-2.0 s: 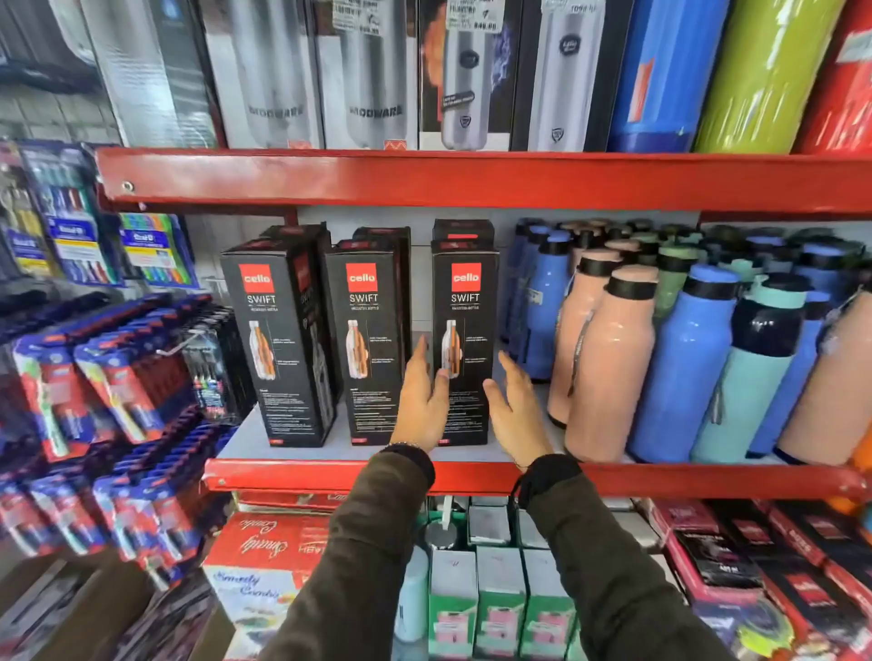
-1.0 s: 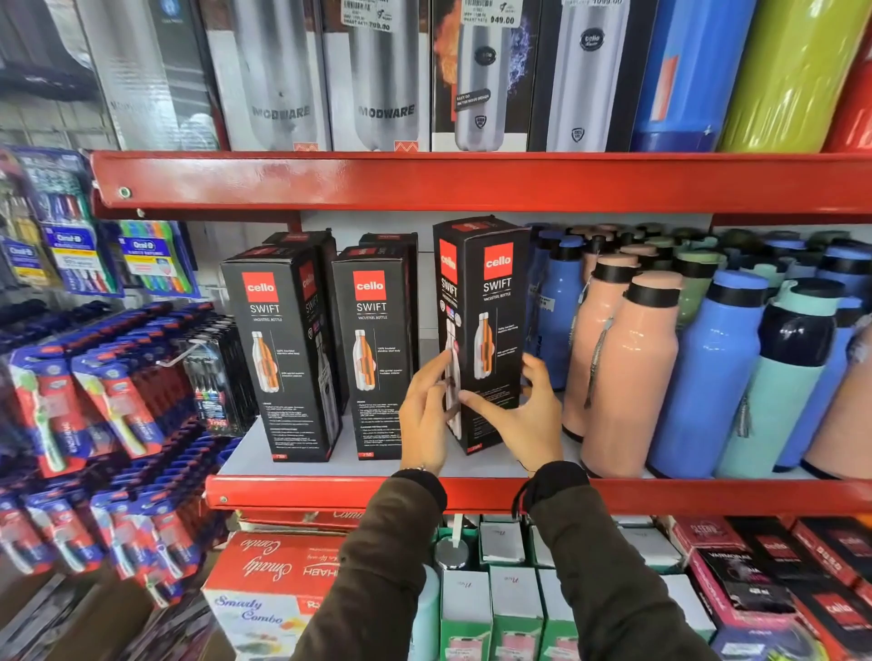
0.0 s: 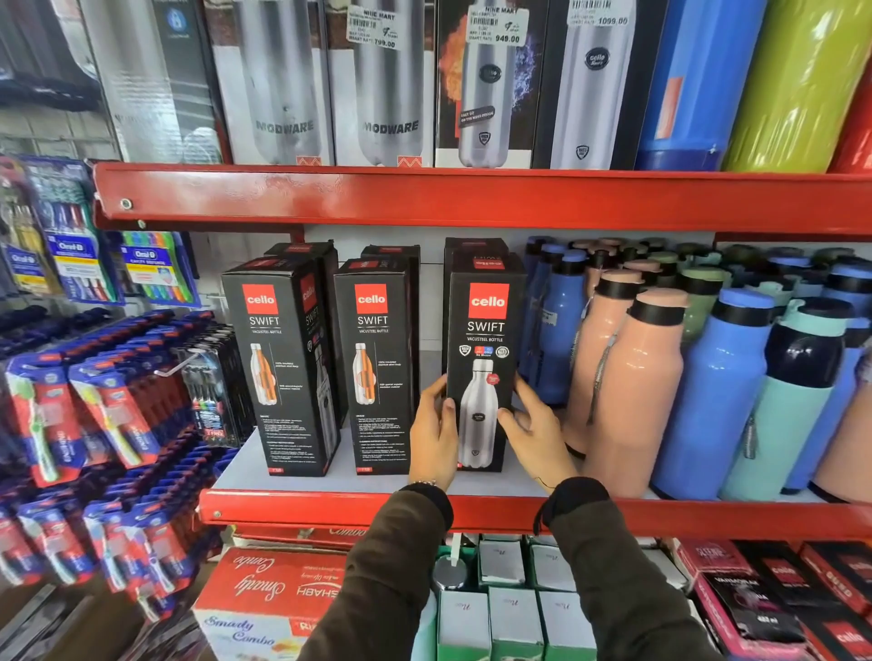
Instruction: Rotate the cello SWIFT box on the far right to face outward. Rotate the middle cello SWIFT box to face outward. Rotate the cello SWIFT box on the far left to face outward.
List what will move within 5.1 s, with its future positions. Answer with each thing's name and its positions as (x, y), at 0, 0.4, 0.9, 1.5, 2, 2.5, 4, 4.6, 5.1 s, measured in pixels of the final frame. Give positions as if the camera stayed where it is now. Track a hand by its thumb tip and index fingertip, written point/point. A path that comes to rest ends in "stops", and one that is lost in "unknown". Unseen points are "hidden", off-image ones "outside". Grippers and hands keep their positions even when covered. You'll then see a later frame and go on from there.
left hand: (447, 404)/(449, 379) (445, 405)/(444, 384) (445, 413)/(437, 385) (361, 408)/(348, 383) (332, 399)/(351, 379) (317, 407)/(341, 386) (349, 422)/(349, 391) (330, 420)/(327, 388) (232, 413)/(230, 385)
right hand: (500, 414)/(506, 370) (497, 415)/(499, 374) (507, 419)/(513, 401) (416, 427)/(423, 395) (375, 426)/(407, 388) (356, 428)/(412, 380) (401, 423)/(412, 384) (400, 418)/(406, 391) (302, 423)/(312, 393)

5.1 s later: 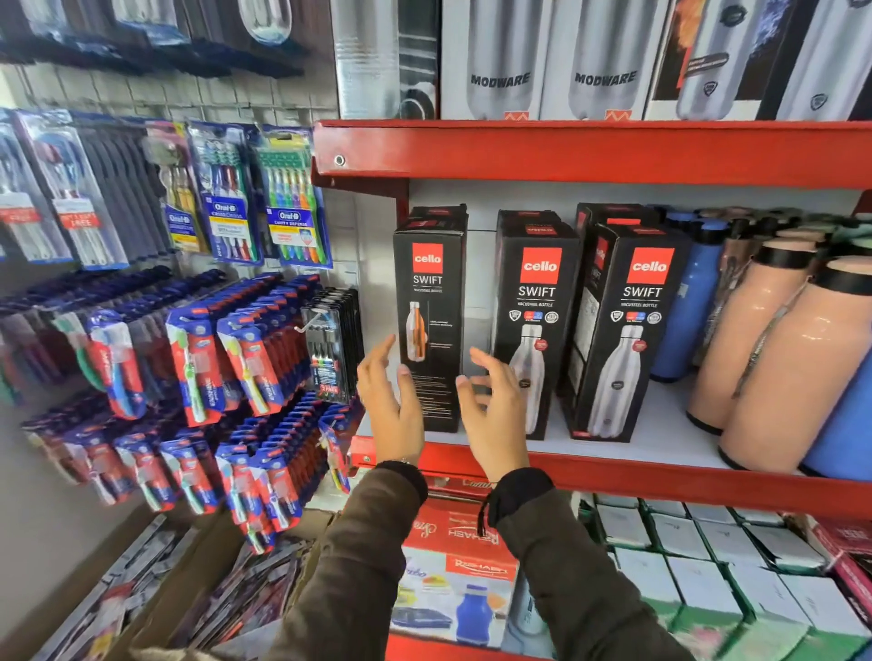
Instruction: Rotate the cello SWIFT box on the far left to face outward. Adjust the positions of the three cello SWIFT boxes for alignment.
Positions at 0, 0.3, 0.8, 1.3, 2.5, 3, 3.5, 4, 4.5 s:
left hand: (403, 365)/(394, 339) (398, 364)/(400, 341) (363, 361)/(397, 355) (377, 356)/(377, 337) (399, 373)/(400, 355) (394, 373)/(397, 363) (392, 380)/(395, 369) (398, 382)/(397, 365) (496, 365)/(480, 348)
right hand: (463, 378)/(470, 350) (437, 382)/(458, 350) (406, 389)/(448, 343) (406, 378)/(445, 334) (448, 382)/(457, 343) (446, 377)/(454, 351) (448, 390)/(456, 362) (527, 383)/(527, 360) (550, 374)/(553, 355)

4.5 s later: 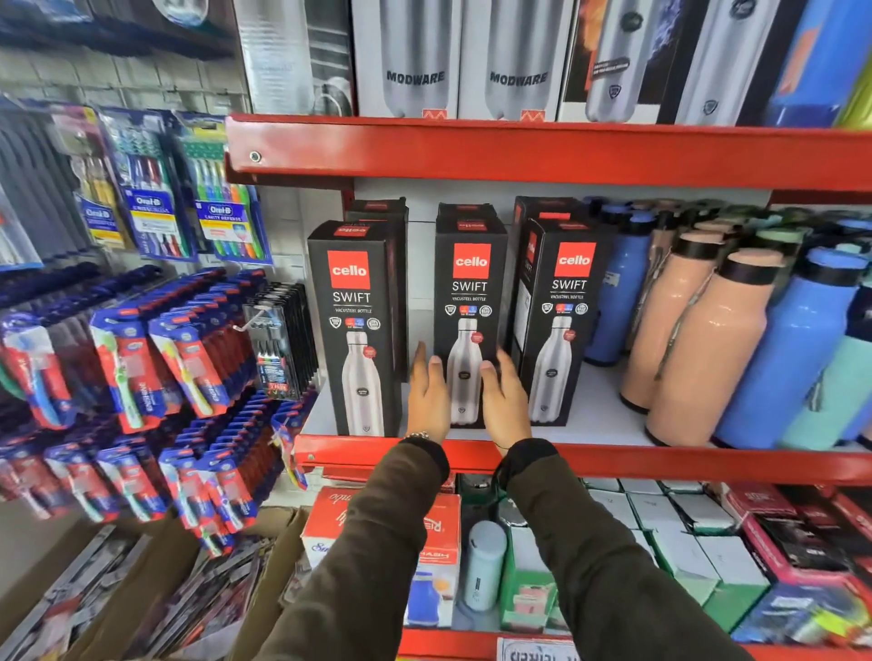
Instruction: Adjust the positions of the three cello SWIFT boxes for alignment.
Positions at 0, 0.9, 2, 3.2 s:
black cello SWIFT box: (560, 322) (560, 322) (563, 326) (570, 342)
left hand: (435, 359)/(421, 342) (435, 379)/(431, 367) (554, 358)/(522, 329) (535, 386)/(527, 363)
right hand: (488, 365)/(492, 346) (498, 389)/(500, 366) (582, 368)/(586, 349) (595, 395)/(590, 382)

